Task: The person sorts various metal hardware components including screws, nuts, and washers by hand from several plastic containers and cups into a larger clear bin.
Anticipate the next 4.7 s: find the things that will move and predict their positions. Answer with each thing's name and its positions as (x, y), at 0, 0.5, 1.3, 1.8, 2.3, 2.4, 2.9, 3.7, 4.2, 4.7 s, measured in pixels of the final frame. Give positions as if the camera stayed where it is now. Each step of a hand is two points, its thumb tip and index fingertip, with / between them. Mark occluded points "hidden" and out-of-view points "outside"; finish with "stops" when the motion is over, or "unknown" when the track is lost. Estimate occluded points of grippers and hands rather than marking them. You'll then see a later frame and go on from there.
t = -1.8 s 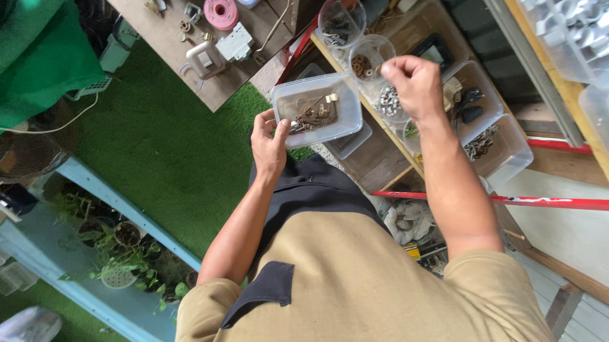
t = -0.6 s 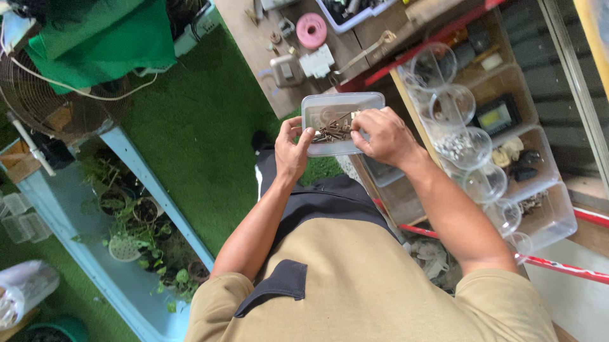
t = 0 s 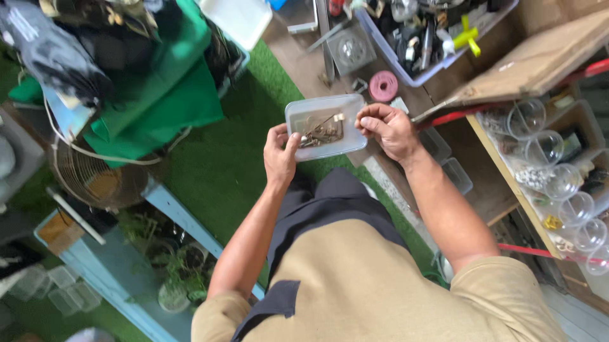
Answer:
clear rectangular plastic container of hardware: (326, 126) (278, 56) (290, 29) (294, 86) (354, 171) (366, 193) (451, 266) (524, 250) (520, 244) (544, 258)
small cream plastic piece: (338, 118) (296, 46) (308, 22) (310, 94) (356, 188) (354, 207) (440, 235) (571, 277) hidden hidden
left hand: (297, 134)/(289, 125) (245, 59)/(244, 57) (254, 20)/(255, 7) (265, 69)/(271, 53) (333, 150)/(340, 138) (352, 170)/(359, 160) (442, 247)/(444, 230) (520, 237)/(508, 223) (514, 240)/(497, 226) (534, 261)/(510, 233)
right hand: (366, 117)/(361, 112) outside (311, 37)/(314, 28) (309, 98)/(314, 96) (358, 201)/(361, 192) (378, 221)/(376, 216) (449, 282)/(456, 281) (568, 281)/(572, 281) outside (572, 278)/(574, 272)

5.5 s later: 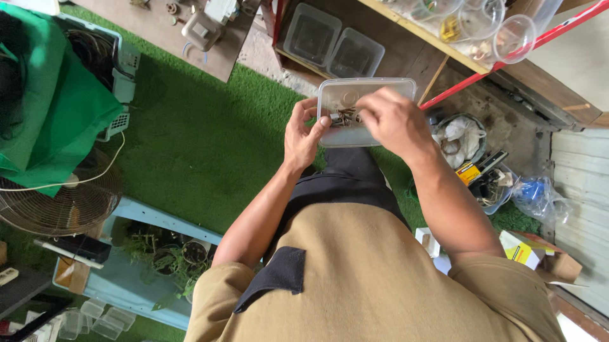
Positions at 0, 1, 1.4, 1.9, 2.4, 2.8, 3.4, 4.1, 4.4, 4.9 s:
clear rectangular plastic container of hardware: (362, 112) (359, 107) (395, 86) (334, 78) (195, 85) (134, 60) (42, 31) outside outside outside
short dark screws: hidden hidden hidden hidden (199, 76) (134, 20) outside hidden hidden hidden
left hand: (328, 119)/(319, 99) (325, 114)/(318, 100) (360, 94)/(346, 82) (301, 95)/(292, 88) (166, 106)/(167, 101) (105, 84)/(117, 84) (13, 57)/(32, 64) outside outside outside
right hand: (362, 116)/(360, 106) (370, 112)/(364, 108) (379, 97)/(377, 84) (329, 74)/(325, 76) (203, 64)/(199, 65) (138, 12)/(135, 8) outside outside outside outside

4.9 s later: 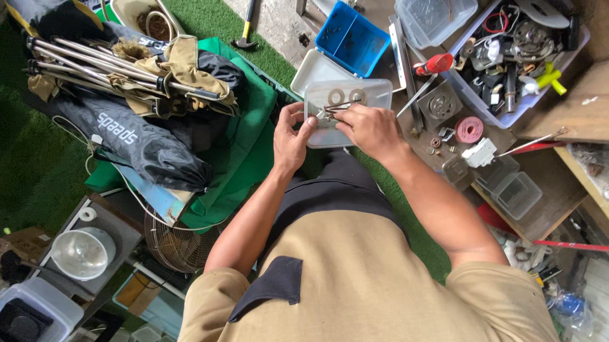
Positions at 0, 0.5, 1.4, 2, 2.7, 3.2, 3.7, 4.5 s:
clear rectangular plastic container of hardware: (346, 111) (349, 94) (351, 81) (315, 111) (336, 90) (345, 93) (329, 95) (330, 96)
small dark screw: hidden hidden hidden hidden hidden hidden (351, 102) (379, 72)
left hand: (315, 119)/(304, 104) (325, 104)/(309, 96) (329, 92)/(315, 93) (295, 124)/(286, 125) (310, 106)/(296, 99) (324, 103)/(302, 94) (298, 106)/(293, 102) (298, 104)/(298, 105)
right hand: (337, 127)/(339, 118) (345, 106)/(343, 98) (365, 63)/(362, 61) (364, 48)/(368, 47) (359, 85)/(359, 81) (350, 102)/(353, 97) (360, 107)/(360, 103) (386, 73)/(389, 63)

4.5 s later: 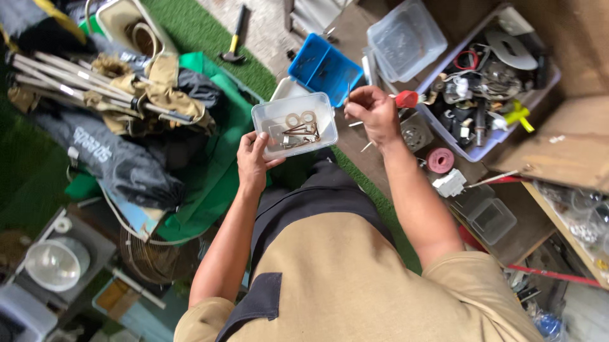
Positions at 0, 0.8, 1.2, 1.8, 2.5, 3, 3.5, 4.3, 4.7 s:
clear rectangular plastic container of hardware: (295, 125) (281, 135) (296, 113) (303, 115) (299, 117) (304, 116) (361, 164) (465, 259) (488, 269)
thin silver nail: hidden hidden hidden hidden hidden (328, 102) (399, 174) (499, 285) (513, 302)
left hand: (262, 133)/(265, 132) (256, 149)/(252, 147) (267, 127)/(260, 121) (271, 129)/(260, 117) (266, 129)/(259, 120) (270, 128)/(266, 120) (333, 155)/(332, 144) (452, 253)/(446, 239) (480, 261)/(468, 246)
right hand: (350, 106)/(352, 97) (333, 77)/(337, 72) (331, 98)/(331, 92) (295, 137)/(293, 131) (294, 127)/(292, 120) (335, 111)/(331, 104) (400, 187)/(398, 182) (495, 294)/(494, 290) (510, 307)/(511, 307)

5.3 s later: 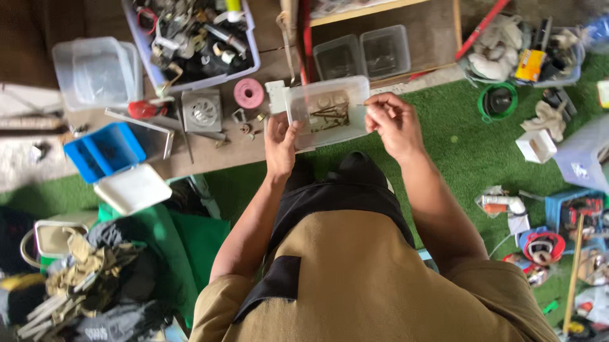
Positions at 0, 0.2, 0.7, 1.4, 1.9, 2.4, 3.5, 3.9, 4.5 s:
clear rectangular plastic container of hardware: (328, 112) (321, 105) (332, 98) (342, 98) (333, 102) (352, 93) (351, 103) (300, 127) (320, 153)
long rusty nail: hidden hidden hidden hidden (342, 84) (365, 85) hidden hidden hidden
left hand: (296, 124)/(292, 116) (292, 122)/(286, 113) (308, 117)/(294, 111) (323, 120)/(304, 121) (316, 129)/(303, 128) (334, 116)/(319, 115) (333, 123)/(312, 121) (282, 148)/(265, 141) (293, 155)/(290, 145)
right hand: (369, 109)/(366, 109) (355, 98)/(353, 97) (340, 96)/(338, 94) (342, 101)/(341, 98) (350, 87)/(341, 88) (368, 85)/(362, 89) (360, 110)/(355, 109) (313, 132)/(308, 129) (331, 165)/(328, 154)

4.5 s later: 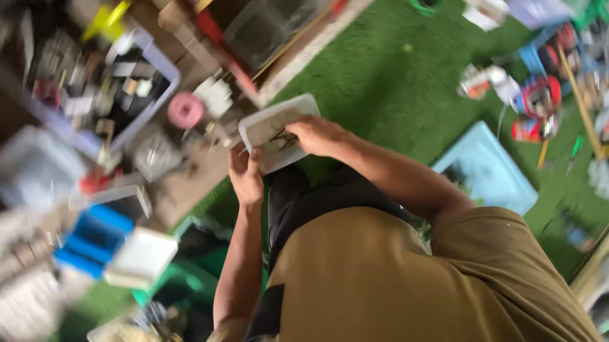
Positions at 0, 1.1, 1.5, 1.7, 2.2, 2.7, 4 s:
clear rectangular plastic container of hardware: (281, 133) (506, 107) (563, 61) (598, 39) (575, 20) outside outside
stained white plastic tray: (485, 12) (485, 12) (485, 12) (485, 12) (485, 12) (485, 12) outside
left hand: (257, 150)/(250, 142) (499, 92)/(482, 90) (563, 38)/(544, 38) (603, 14)/(579, 14) (574, 5)/(552, 7) outside outside
right hand: (299, 139)/(290, 130) (530, 159)/(533, 154) (580, 116)/(584, 111) (604, 103)/outside (590, 79)/(592, 70) (541, 38)/(534, 35) outside

